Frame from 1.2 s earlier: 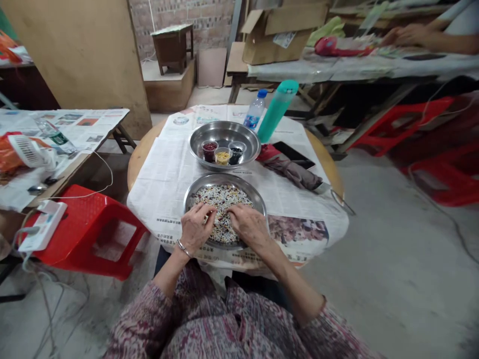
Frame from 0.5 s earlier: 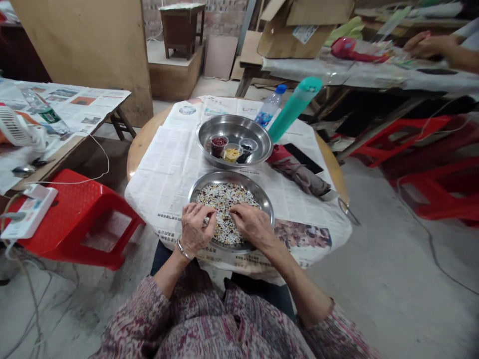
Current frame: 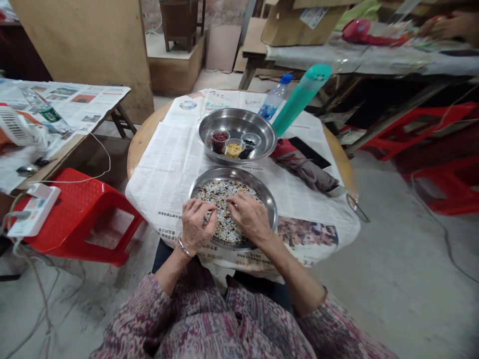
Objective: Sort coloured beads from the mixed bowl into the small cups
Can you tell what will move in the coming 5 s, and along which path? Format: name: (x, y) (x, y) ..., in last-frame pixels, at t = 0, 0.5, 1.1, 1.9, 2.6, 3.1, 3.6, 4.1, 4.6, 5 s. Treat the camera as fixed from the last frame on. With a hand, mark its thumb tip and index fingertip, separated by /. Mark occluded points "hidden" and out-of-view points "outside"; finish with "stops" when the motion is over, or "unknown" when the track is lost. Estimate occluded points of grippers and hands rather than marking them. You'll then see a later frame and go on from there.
small yellow beads: hidden hidden hidden hidden hidden (239, 193) (241, 194) (228, 198) (229, 199) (232, 193)
right hand: (229, 203)/(225, 202) (225, 200)/(220, 201) (233, 192)/(226, 189) (230, 188)/(225, 187) (232, 187)/(226, 187) (238, 190)/(237, 190) (240, 195)/(239, 194) (230, 199)/(223, 198) (231, 199)/(227, 201) (233, 194)/(231, 197)

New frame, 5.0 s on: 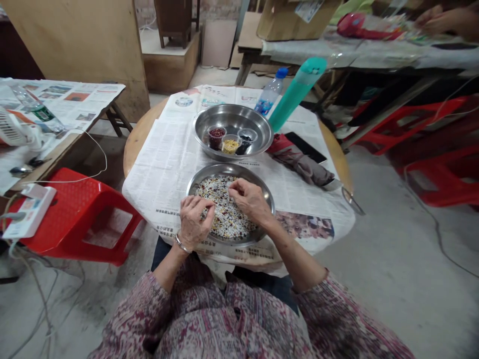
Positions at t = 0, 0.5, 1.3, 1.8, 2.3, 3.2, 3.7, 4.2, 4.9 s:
small yellow beads: (229, 189) (229, 146) hidden hidden hidden hidden hidden hidden hidden
left hand: (213, 206)/(215, 208) (213, 206)/(214, 209) (213, 206)/(214, 208) (213, 205)/(214, 208) (213, 205)/(215, 208) (208, 202)/(213, 202) (208, 203)/(213, 203) (209, 204)/(213, 204) (213, 218)/(215, 213)
right hand: (230, 190)/(229, 193) (228, 146)/(227, 147) (225, 184)/(223, 186) (224, 198)/(220, 197) (235, 199)/(228, 200) (222, 203)/(221, 206) (215, 200)/(212, 203) (242, 211)/(236, 208) (246, 213)/(241, 213)

